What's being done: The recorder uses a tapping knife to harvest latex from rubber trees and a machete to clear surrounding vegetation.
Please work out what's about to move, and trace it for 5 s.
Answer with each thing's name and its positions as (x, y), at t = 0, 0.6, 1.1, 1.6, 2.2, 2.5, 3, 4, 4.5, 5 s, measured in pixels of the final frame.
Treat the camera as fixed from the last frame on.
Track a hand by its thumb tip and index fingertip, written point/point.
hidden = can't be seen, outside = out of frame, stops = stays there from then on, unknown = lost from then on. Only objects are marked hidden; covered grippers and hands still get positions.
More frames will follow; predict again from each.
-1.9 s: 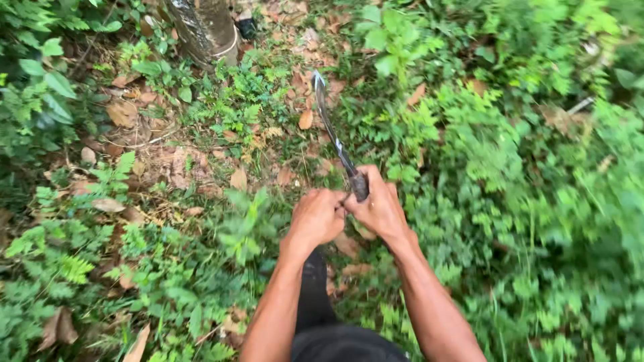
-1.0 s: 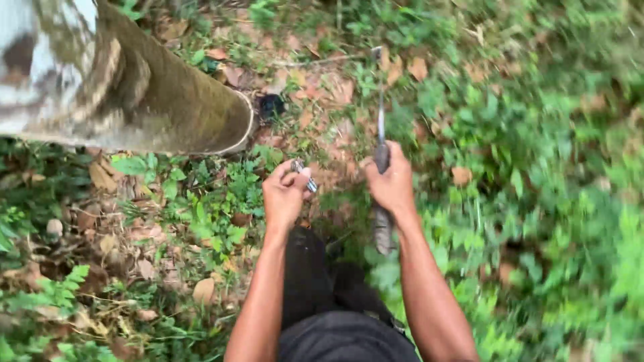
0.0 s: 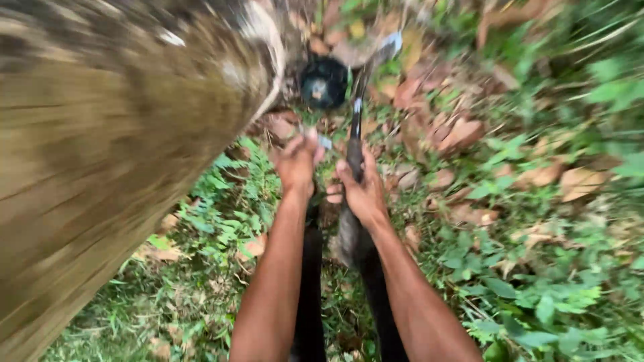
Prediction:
curved tapping knife: (355, 141) (330, 121) (322, 117) (324, 119) (332, 114) (349, 122) (346, 119) (369, 306) hidden outside
small metal spout: (318, 139) (307, 87) (307, 89) (306, 88) (305, 85) (306, 86) (307, 84) (250, 201) hidden hidden
left hand: (311, 137)/(307, 134) (298, 85)/(293, 90) (298, 87)/(297, 91) (300, 86)/(302, 91) (300, 84)/(304, 90) (300, 84)/(303, 90) (300, 83)/(301, 88) (256, 351)/(246, 314) unknown
right hand: (341, 164)/(350, 147) (313, 141)/(319, 139) (303, 135)/(309, 137) (308, 135)/(313, 130) (311, 131)/(317, 128) (321, 131)/(326, 129) (320, 135)/(326, 131) (341, 347)/(371, 319) unknown

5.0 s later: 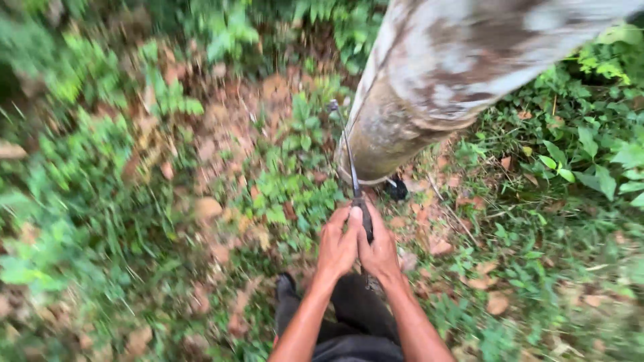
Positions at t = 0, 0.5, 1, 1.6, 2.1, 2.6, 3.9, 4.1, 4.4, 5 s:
curved tapping knife: (357, 196) (340, 200) (355, 192) (355, 182) (352, 180) (360, 191) (360, 186) (370, 191) (361, 179) (359, 182)
left hand: (356, 210)/(356, 203) (335, 200)/(332, 209) (345, 193)/(354, 197) (347, 186)/(353, 185) (348, 184)/(350, 182) (356, 196)/(361, 195) (354, 193)/(357, 189) (361, 196)/(364, 193) (339, 181)/(335, 178) (327, 185)/(326, 182)
right hand: (358, 221)/(364, 198) (346, 217)/(346, 216) (363, 204)/(363, 208) (364, 194)/(363, 199) (359, 191)/(357, 198) (363, 197)/(362, 204) (368, 197)/(370, 201) (379, 200)/(381, 205) (361, 188)/(364, 194) (359, 188)/(365, 194)

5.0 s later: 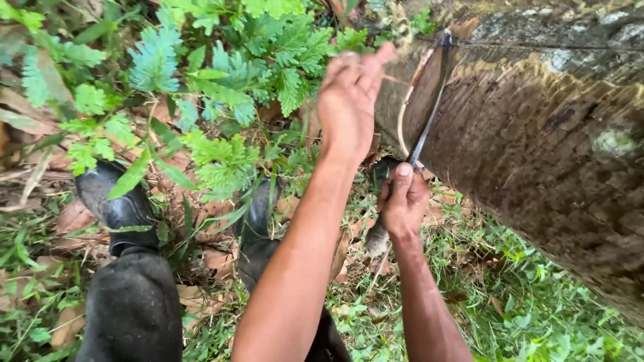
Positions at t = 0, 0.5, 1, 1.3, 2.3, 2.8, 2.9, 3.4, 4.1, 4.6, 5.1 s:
curved tapping knife: (417, 153) (427, 162) (404, 142) (403, 143) (395, 170) (378, 153) (384, 189) (398, 145) (413, 155) (423, 168) (434, 184)
thin strip of dried latex: (404, 111) (400, 102) (384, 124) (384, 124) (384, 124) (311, 198) (334, 204) (412, 128) (412, 128) (412, 128) (405, 163)
left hand: (356, 67)/(365, 55) (399, 113)/(394, 97) (396, 147)/(396, 147) (391, 160)/(393, 160) (388, 195)/(395, 200) (258, 302)/(241, 299) (284, 287)/(279, 282) (389, 185)/(387, 177) (405, 186)/(405, 175) (426, 199)/(421, 186) (406, 211)/(409, 208)
right hand: (405, 167)/(389, 183) (411, 184)/(389, 192) (370, 180)/(363, 187) (366, 179)/(357, 182) (384, 223)/(377, 228) (373, 164)/(380, 163) (376, 191)/(377, 202) (362, 181)/(366, 175) (391, 193)/(393, 184) (426, 203)/(431, 182) (440, 202)/(431, 192)

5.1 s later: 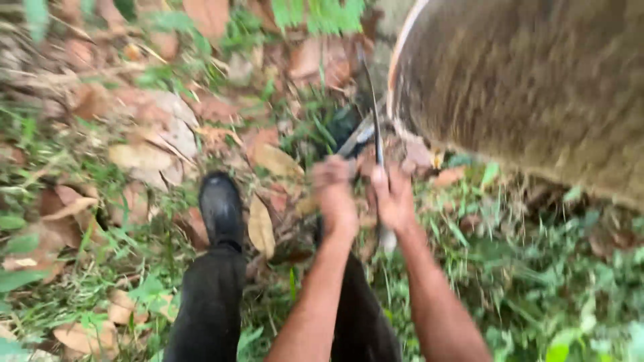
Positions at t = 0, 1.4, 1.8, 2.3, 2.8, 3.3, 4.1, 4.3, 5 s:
curved tapping knife: (379, 153) (401, 160) (399, 151) (397, 155) (397, 161) (397, 172) (365, 172) (368, 207) (383, 205)
thin strip of dried latex: (352, 141) (392, 129) (392, 126) (389, 128) hidden hidden hidden hidden hidden
left hand: (338, 166)/(341, 168) (398, 175)/(401, 174) (396, 167)/(402, 170) (401, 174)/(398, 173) (395, 179)/(391, 174) (398, 185)/(394, 178) (334, 205)/(338, 199) (323, 218)/(327, 216) (318, 218)/(328, 221)
right hand: (376, 173)/(369, 166) (399, 167)/(388, 176) (387, 163)/(385, 167) (400, 174)/(393, 177) (390, 172)/(388, 180) (401, 188)/(389, 187) (355, 179)/(360, 174) (345, 226)/(356, 226) (356, 238)/(369, 236)

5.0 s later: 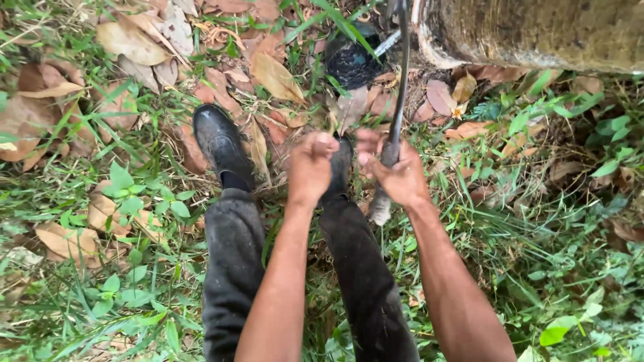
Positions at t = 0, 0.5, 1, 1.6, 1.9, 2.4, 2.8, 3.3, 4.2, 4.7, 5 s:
curved tapping knife: (396, 121) (397, 115) (370, 128) (401, 126) (408, 116) (423, 110) (408, 67) (416, 84) hidden hidden hidden
thin strip of dried latex: hidden (343, 130) (351, 142) (357, 148) (361, 152) (374, 126) (356, 67) (347, 53) hidden hidden hidden
left hand: (322, 134)/(332, 141) (332, 147)/(336, 146) (344, 150)/(359, 142) (350, 144)/(355, 131) (361, 149)/(355, 142) (349, 123)/(345, 110) (331, 67)/(333, 32) (334, 71)/(317, 46) unknown
right hand: (361, 158)/(375, 156) (371, 151)/(374, 144) (354, 163)/(363, 137) (368, 159)/(386, 144) (378, 148)/(393, 142) (393, 136)/(404, 134) (382, 84)/(394, 75) (401, 104)/(404, 96) unknown

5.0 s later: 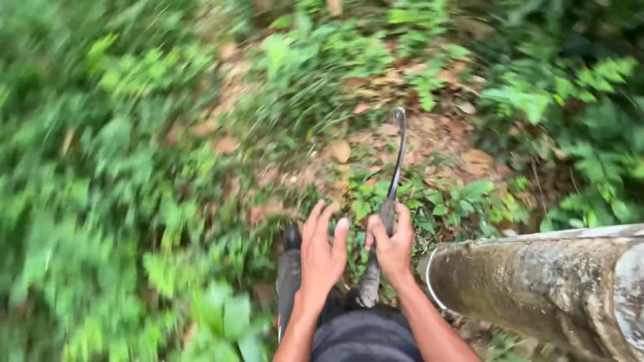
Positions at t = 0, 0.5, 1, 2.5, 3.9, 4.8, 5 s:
curved tapping knife: (389, 201) (503, 134) (621, 150) outside hidden hidden hidden
left hand: (344, 226)/(333, 207) (465, 121)/(461, 103) outside/(642, 117) outside unknown
right hand: (374, 220)/(385, 206) (487, 140)/(494, 130) (602, 140)/(617, 156) outside unknown

